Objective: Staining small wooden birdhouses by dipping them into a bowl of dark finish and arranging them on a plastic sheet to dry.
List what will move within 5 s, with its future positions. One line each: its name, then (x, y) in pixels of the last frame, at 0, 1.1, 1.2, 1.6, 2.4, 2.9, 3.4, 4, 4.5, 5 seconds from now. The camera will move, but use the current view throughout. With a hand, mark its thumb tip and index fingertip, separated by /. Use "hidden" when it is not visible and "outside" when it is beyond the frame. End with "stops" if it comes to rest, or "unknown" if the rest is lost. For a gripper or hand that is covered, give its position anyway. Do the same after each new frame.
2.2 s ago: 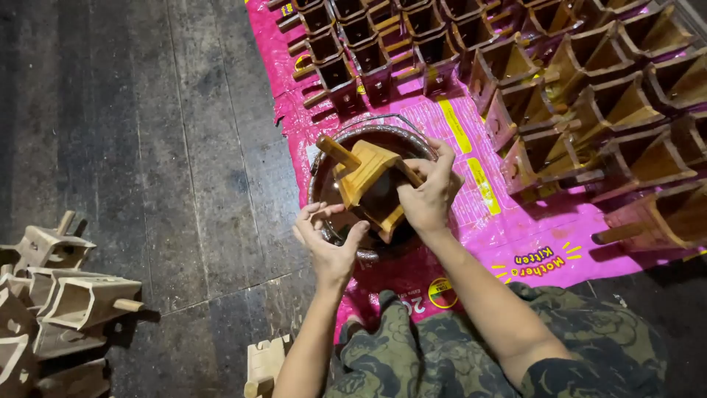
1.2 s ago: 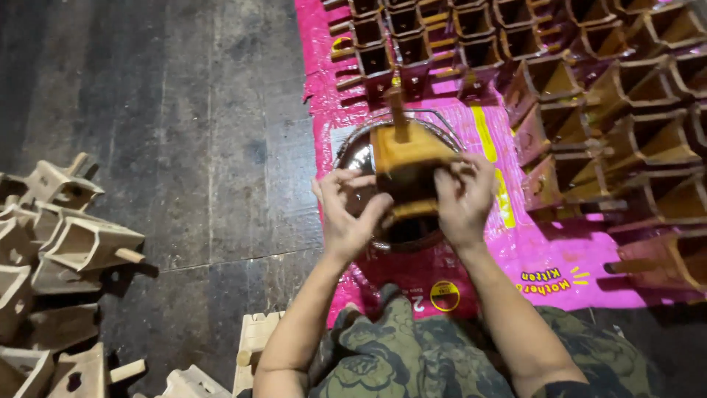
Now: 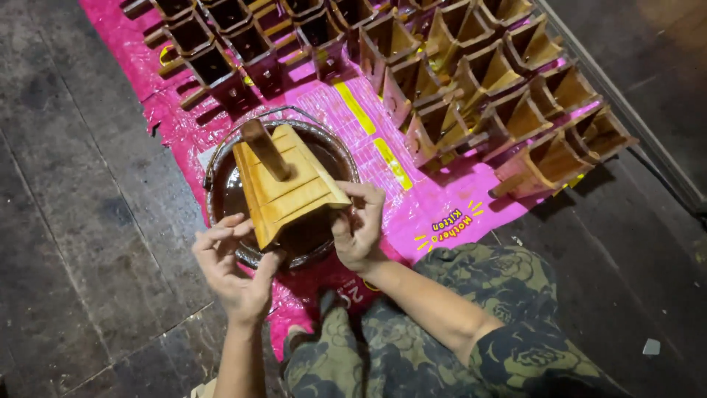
wooden birdhouse with peg: (287, 190) (478, 184) (485, 186) (467, 177) stops
wooden birdhouse with peg: (204, 390) (204, 390) (204, 390) (204, 390) (204, 390) (204, 390) outside (104, 345) (275, 189) (281, 192)
left hand: (277, 246)/(225, 234) (217, 268)/(184, 260) (210, 276)/(183, 271) (221, 279)/(199, 274) (222, 284)/(198, 279) (179, 317)/(152, 315) outside outside/(69, 394) (231, 232)/(238, 197) (268, 210)/(276, 181)
right hand: (334, 221)/(347, 185) (514, 194)/(522, 199) (512, 197)/(516, 206) (490, 187)/(491, 202) (488, 182)/(490, 203) (472, 191)/(478, 193) (346, 191)/(337, 192) (400, 193)/(415, 166) (429, 183)/(451, 162) (426, 180)/(452, 159)

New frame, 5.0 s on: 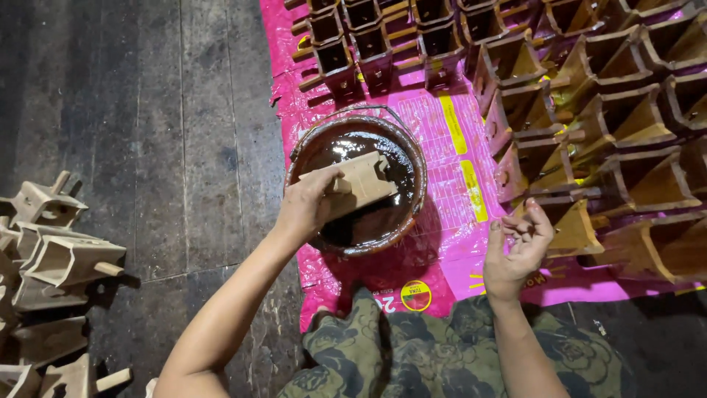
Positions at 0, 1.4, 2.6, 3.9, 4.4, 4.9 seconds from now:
wooden birdhouse with peg: (351, 186) (359, 186) (344, 172) (360, 178) (364, 185) (340, 165)
left hand: (331, 198)/(346, 174) (354, 189)/(353, 159) (290, 203)/(276, 194) (335, 190)/(302, 186) (346, 197)/(314, 190) (315, 194)/(271, 189)
right hand: (497, 221)/(535, 207) (358, 190)/(358, 168) (369, 186)/(374, 168) (399, 208)/(407, 195) (407, 204)/(412, 191) (367, 168)/(389, 143)

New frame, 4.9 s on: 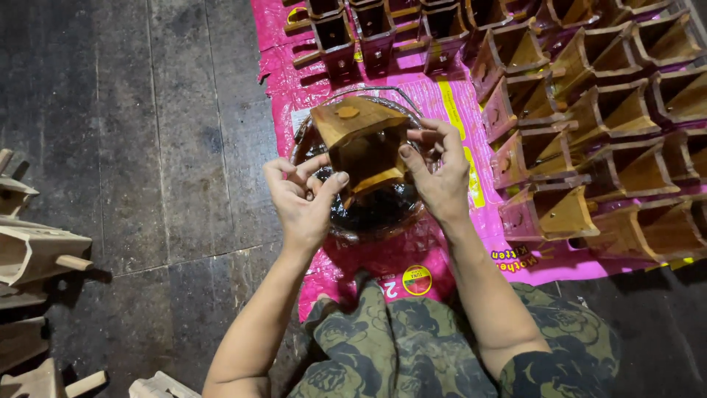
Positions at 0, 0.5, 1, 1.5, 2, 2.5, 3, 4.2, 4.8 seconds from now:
wooden birdhouse with peg: (362, 144) (366, 129) (379, 98) (379, 151) (384, 170) (384, 163) (384, 158) (383, 159) (379, 166)
left hand: (342, 174)/(294, 168) (342, 172)/(287, 167) (340, 182)/(271, 180) (349, 207)/(313, 189) (355, 202)/(323, 182) (354, 214)/(318, 189) (353, 215)/(320, 187) (349, 212)/(313, 181) (346, 216)/(310, 179)
right hand: (401, 147)/(422, 122) (407, 128)/(422, 99) (442, 132)/(468, 77) (410, 185)/(456, 153) (413, 174)/(438, 160) (423, 210)/(450, 177) (420, 189)/(446, 172) (417, 205)/(444, 174) (408, 215)/(429, 175)

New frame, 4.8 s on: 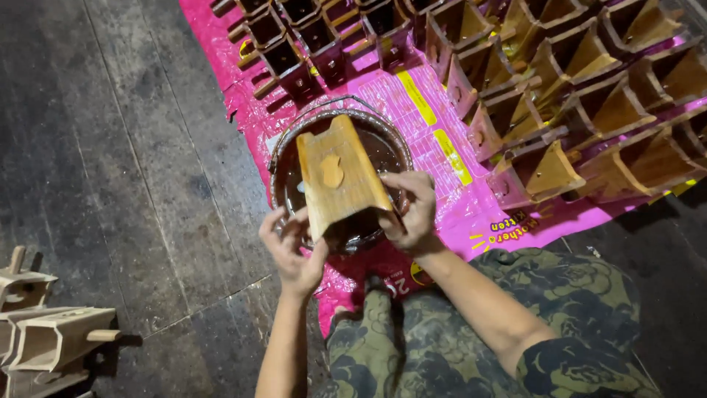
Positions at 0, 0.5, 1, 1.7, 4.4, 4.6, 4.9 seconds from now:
wooden birdhouse with peg: (340, 182) (341, 181) (363, 114) (404, 53) hidden hidden (390, 70)
wooden birdhouse with apple-shaped hole: hidden hidden hidden hidden outside (21, 359) (191, 231)
left hand: (326, 235)/(280, 211) (325, 238)/(276, 220) (312, 217)/(255, 197) (243, 236)/(222, 233) outside (3, 384)/(12, 393) (161, 252)/(160, 253)
right hand: (377, 222)/(389, 178) (379, 205)/(399, 177) (412, 111)/(430, 99) (429, 57)/(440, 75) unknown

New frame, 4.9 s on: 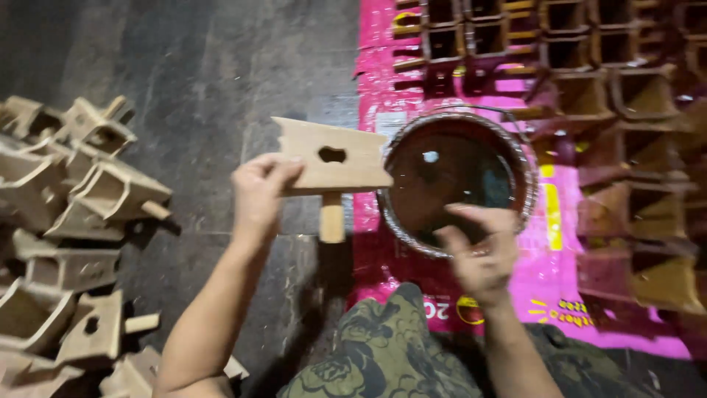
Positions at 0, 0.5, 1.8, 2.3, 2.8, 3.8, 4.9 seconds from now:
wooden birdhouse with apple-shaped hole: (331, 158) (447, 178) (445, 183) (438, 180) (457, 178) (461, 163) (474, 181)
left hand: (298, 162)/(295, 163) (418, 161)/(414, 167) (331, 206)/(330, 198) (329, 207)/(326, 200) (383, 187)/(367, 171) (437, 169)/(399, 168) (459, 193)/(422, 172)
right hand: (446, 227)/(462, 212) (452, 233)/(451, 219) (460, 197)/(477, 182) (449, 187)/(458, 172) (472, 185)/(491, 172) (491, 209)/(520, 203) (527, 203)/(545, 195)

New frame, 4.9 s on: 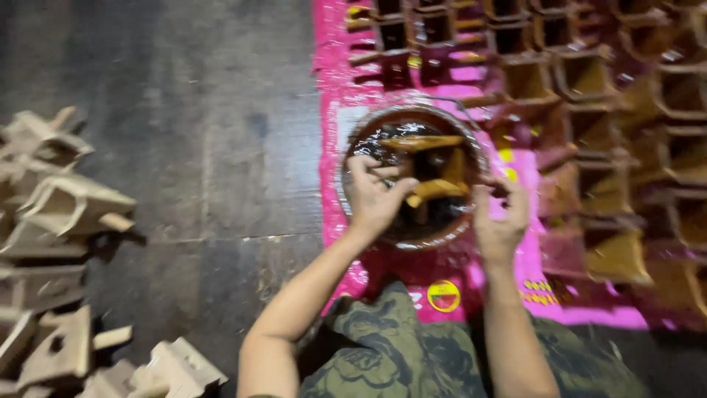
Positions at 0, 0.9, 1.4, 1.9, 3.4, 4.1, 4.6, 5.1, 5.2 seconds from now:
wooden birdhouse with apple-shaped hole: (425, 168) (427, 167) (428, 169) (476, 143) (422, 177) stops
left hand: (413, 181)/(376, 163) (408, 202)/(371, 184) (407, 205)/(370, 187) (408, 213)/(377, 186) (401, 215)/(373, 181) (400, 219)/(377, 189) (397, 211)/(376, 186) (393, 215)/(375, 190) (395, 217)/(376, 192)
right hand: (477, 186)/(491, 177) (475, 168)/(490, 157) (474, 170)/(486, 156) (521, 169)/(505, 184) (462, 181)/(485, 176) (470, 194)/(495, 188) (463, 187)/(489, 181) stops

